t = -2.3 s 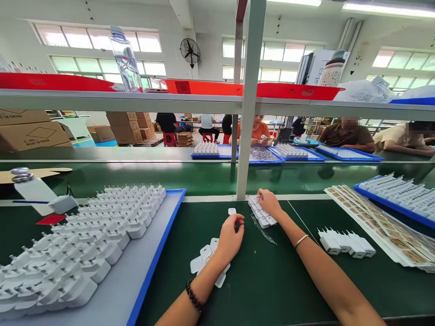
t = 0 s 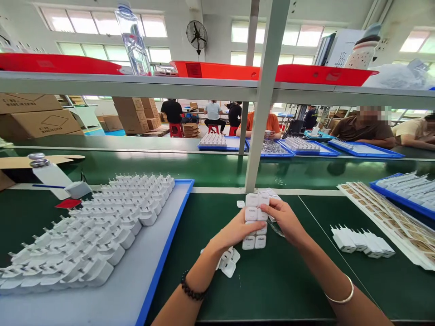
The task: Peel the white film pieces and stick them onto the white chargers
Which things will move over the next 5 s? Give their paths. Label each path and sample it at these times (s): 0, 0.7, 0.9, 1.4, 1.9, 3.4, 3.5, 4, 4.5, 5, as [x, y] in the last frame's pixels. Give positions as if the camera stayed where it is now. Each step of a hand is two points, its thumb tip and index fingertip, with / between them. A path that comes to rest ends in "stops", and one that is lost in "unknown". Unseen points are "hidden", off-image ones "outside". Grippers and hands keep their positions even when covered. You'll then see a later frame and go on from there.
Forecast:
clear film sheet of white square pieces: [256, 222] [247, 239] [246, 240] [252, 242] [258, 235] [262, 235] [261, 237] [262, 242] [263, 242] [267, 226]
left hand: [264, 223]/[262, 209] [243, 199]/[246, 205] [243, 198]/[242, 215] [249, 202]/[250, 217] [256, 214]/[259, 214] [255, 214]/[252, 223] [253, 213]/[251, 222] [258, 215]/[252, 238] [257, 212]/[253, 239] [250, 202]/[243, 208]
right hand: [259, 206]/[256, 209] [246, 229]/[241, 230] [245, 228]/[241, 229] [246, 224]/[244, 220] [247, 222]/[246, 224] [252, 225]/[256, 227] [252, 226]/[255, 228] [252, 229]/[251, 228] [251, 228]/[249, 231] [252, 220]/[251, 216]

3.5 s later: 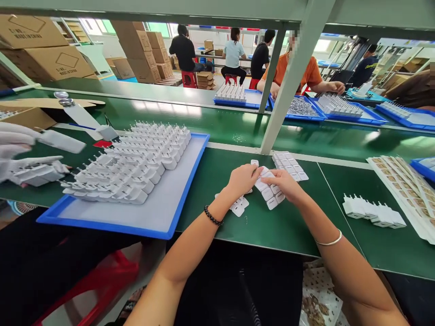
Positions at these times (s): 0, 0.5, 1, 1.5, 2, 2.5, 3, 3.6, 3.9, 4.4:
clear film sheet of white square pieces: [269, 188] [270, 191] [268, 192] [268, 180] [275, 180] [272, 168] [269, 177] [261, 190] [258, 186] [259, 190]
small white square piece: hidden hidden hidden [257, 156] [234, 149] [241, 166] [249, 183] hidden hidden hidden
left hand: [263, 169]/[260, 176] [269, 170]/[258, 189] [268, 168]/[259, 190] [262, 157]/[254, 163] [238, 150]/[232, 158] unknown
right hand: [261, 180]/[263, 181] [260, 181]/[259, 181] [260, 180]/[258, 183] [263, 173]/[262, 170] [268, 175]/[266, 171] [265, 162]/[270, 160] [263, 168]/[263, 169] [253, 186]/[251, 180] [254, 186]/[250, 177] [253, 185]/[250, 183]

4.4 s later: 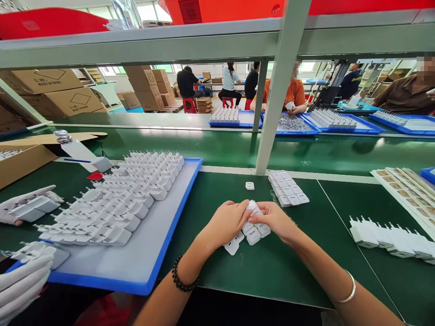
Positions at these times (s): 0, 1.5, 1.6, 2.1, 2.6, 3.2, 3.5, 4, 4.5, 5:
clear film sheet of white square pieces: [255, 224] [268, 218] [266, 218] [259, 225] [264, 237] [257, 228] [263, 236] [264, 227] [277, 222] [266, 223]
left hand: [251, 210]/[251, 214] [232, 200]/[238, 194] [240, 203]/[246, 194] [257, 214]/[258, 202] [255, 212]/[246, 230] [251, 208]/[250, 212] [254, 211]/[251, 226] [241, 197]/[243, 209] [232, 201]/[228, 212] [257, 215]/[262, 200]
right hand: [247, 220]/[244, 216] [258, 210]/[263, 215] [256, 208]/[262, 216] [249, 221]/[250, 219] [249, 223]/[251, 225] [248, 218]/[252, 220] [249, 225]/[254, 224] [253, 220]/[253, 220] [267, 212]/[267, 214] [255, 207]/[255, 211]

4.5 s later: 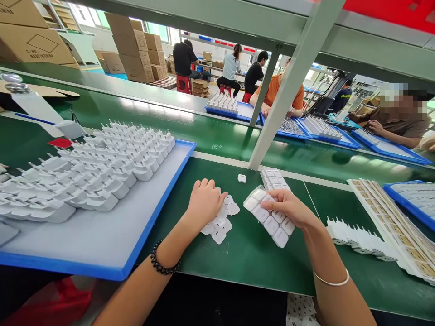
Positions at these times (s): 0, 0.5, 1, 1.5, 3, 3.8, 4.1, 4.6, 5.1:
clear film sheet of white square pieces: [269, 216] [259, 215] [256, 212] [255, 220] [258, 211] [254, 220] [263, 207] [256, 222] [260, 219]
left hand: [224, 191]/[218, 202] [251, 207]/[257, 193] [250, 206]/[256, 191] [252, 219]/[243, 208] [229, 181]/[230, 176] [251, 215]/[242, 214] [244, 208]/[239, 217] [234, 202]/[251, 194] [226, 199]/[239, 202]
right hand: [262, 205]/[260, 207] [250, 199]/[249, 203] [256, 191]/[254, 201] [248, 197]/[260, 212] [256, 193]/[259, 209] [246, 200]/[257, 212] [259, 189]/[266, 201] [246, 203]/[254, 216] [250, 201]/[259, 212]

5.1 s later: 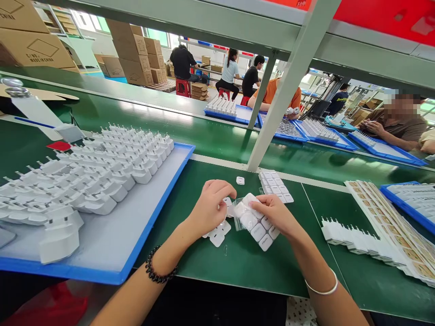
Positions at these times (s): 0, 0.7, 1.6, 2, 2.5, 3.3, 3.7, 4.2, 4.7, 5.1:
clear film sheet of white square pieces: [258, 221] [256, 222] [254, 224] [254, 224] [251, 218] [254, 215] [251, 210] [255, 209] [247, 212] [251, 212]
left hand: [223, 202]/[237, 204] [225, 199]/[242, 203] [244, 211]/[247, 206] [234, 197]/[235, 211] [245, 207]/[245, 191] [209, 182]/[221, 181] [238, 201]/[239, 180] [225, 188]/[226, 177] [239, 207]/[239, 180] [238, 200]/[239, 183]
right hand: [247, 203]/[257, 214] [246, 204]/[251, 215] [240, 218]/[245, 216] [244, 224]/[243, 220] [244, 219]/[243, 216] [248, 215]/[248, 213] [245, 206]/[245, 206] [254, 199]/[246, 194] [244, 205]/[240, 203] [243, 203]/[248, 203]

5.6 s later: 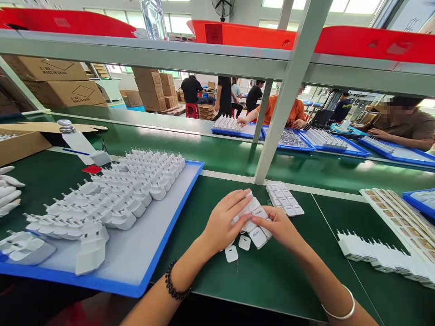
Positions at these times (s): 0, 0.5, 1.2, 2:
clear film sheet of white square pieces: [254, 222] [253, 233] [264, 232] [269, 226]
left hand: [249, 214]/[255, 199] [246, 210]/[252, 221] [241, 201]/[236, 215] [234, 209]/[235, 211]
right hand: [250, 219]/[250, 223] [248, 228]/[248, 232] [258, 227]/[256, 226] [264, 224]/[259, 224]

